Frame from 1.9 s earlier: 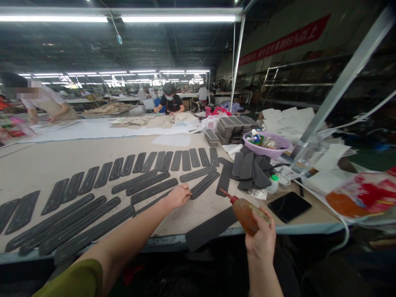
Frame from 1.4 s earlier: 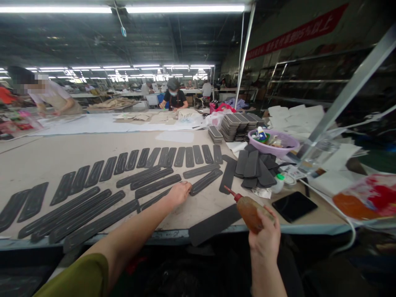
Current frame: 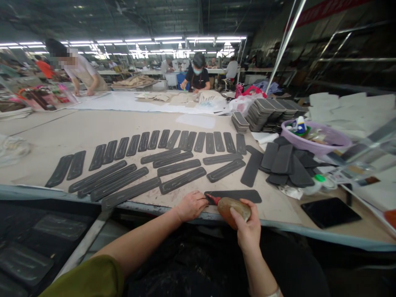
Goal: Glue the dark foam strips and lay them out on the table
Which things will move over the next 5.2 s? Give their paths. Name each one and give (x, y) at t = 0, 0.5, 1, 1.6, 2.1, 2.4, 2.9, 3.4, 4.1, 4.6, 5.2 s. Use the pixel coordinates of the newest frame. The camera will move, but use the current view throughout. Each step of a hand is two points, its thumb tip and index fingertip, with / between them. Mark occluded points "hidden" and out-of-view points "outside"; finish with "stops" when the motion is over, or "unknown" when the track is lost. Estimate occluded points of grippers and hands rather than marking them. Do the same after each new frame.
glue squeeze bottle with red nozzle: (231, 210) (256, 211) (274, 212) (233, 210) (247, 217) (275, 220) (254, 214) (275, 216) (277, 217) (280, 220) (258, 218)
right hand: (234, 208)/(242, 202) (258, 207)/(268, 205) (272, 209)/(290, 208) (236, 208)/(243, 202) (250, 211)/(256, 205) (275, 214)/(286, 212) (255, 211)/(263, 206) (277, 212)/(291, 210) (276, 212)/(289, 211) (280, 213)/(294, 211) (262, 213)/(268, 208)

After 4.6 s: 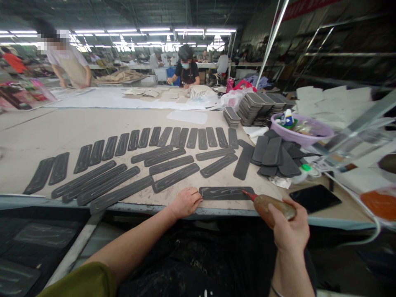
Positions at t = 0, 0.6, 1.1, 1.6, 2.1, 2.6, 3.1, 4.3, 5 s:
glue squeeze bottle with red nozzle: (270, 209) (250, 209) (271, 211) (275, 211) (272, 210) (264, 208) (259, 206) (254, 205) (275, 209)
right hand: (269, 203)/(282, 200) (253, 204)/(259, 198) (272, 205)/(283, 203) (275, 205)/(290, 203) (271, 204)/(285, 201) (264, 203)/(276, 200) (259, 202)/(270, 198) (254, 202)/(265, 197) unknown

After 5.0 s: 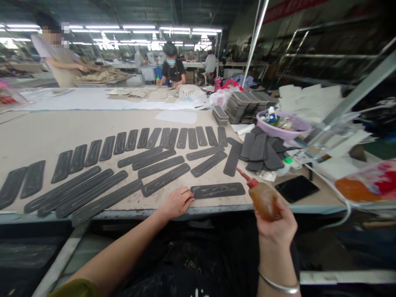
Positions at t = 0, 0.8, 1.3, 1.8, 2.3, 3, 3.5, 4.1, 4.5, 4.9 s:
glue squeeze bottle with red nozzle: (260, 202) (285, 204) (281, 206) (279, 207) (279, 207) (276, 206) (275, 205) (275, 205) (280, 204) (279, 199)
dark foam strip: (218, 191) (225, 185) (238, 177) (285, 103) (282, 145) (283, 146) (282, 148) (285, 148) (293, 151) (293, 151)
left hand: (192, 199)/(192, 199) (199, 186)/(199, 189) (206, 159)/(203, 161) (262, 91)/(257, 93) (261, 147)/(259, 148) (256, 150)/(256, 147) (258, 152)/(257, 152) (254, 154)/(255, 146) (257, 148)/(255, 145) (292, 221)/(284, 184)

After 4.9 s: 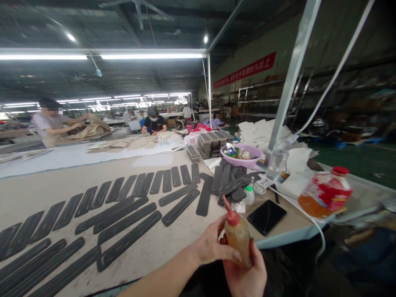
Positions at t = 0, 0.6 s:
glue squeeze bottle with red nozzle: (238, 238) (228, 213)
left hand: (243, 266)/(238, 219) (240, 223)/(226, 201)
right hand: (251, 238)/(242, 231) (273, 244)/(256, 233)

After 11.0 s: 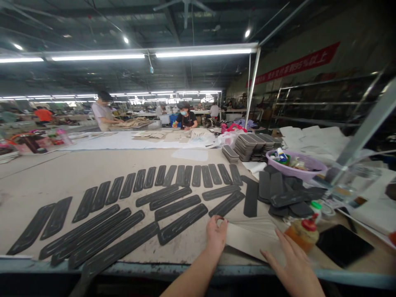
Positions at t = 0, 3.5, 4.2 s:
dark foam strip: (123, 249) (125, 247) (114, 243)
stack of beige panels: (254, 238) (250, 230) (250, 230)
left hand: (227, 220)/(224, 220) (71, 288)/(81, 281) (64, 261)/(67, 257)
right hand: (266, 252)/(272, 233) (212, 262)/(198, 253) (170, 255)/(168, 258)

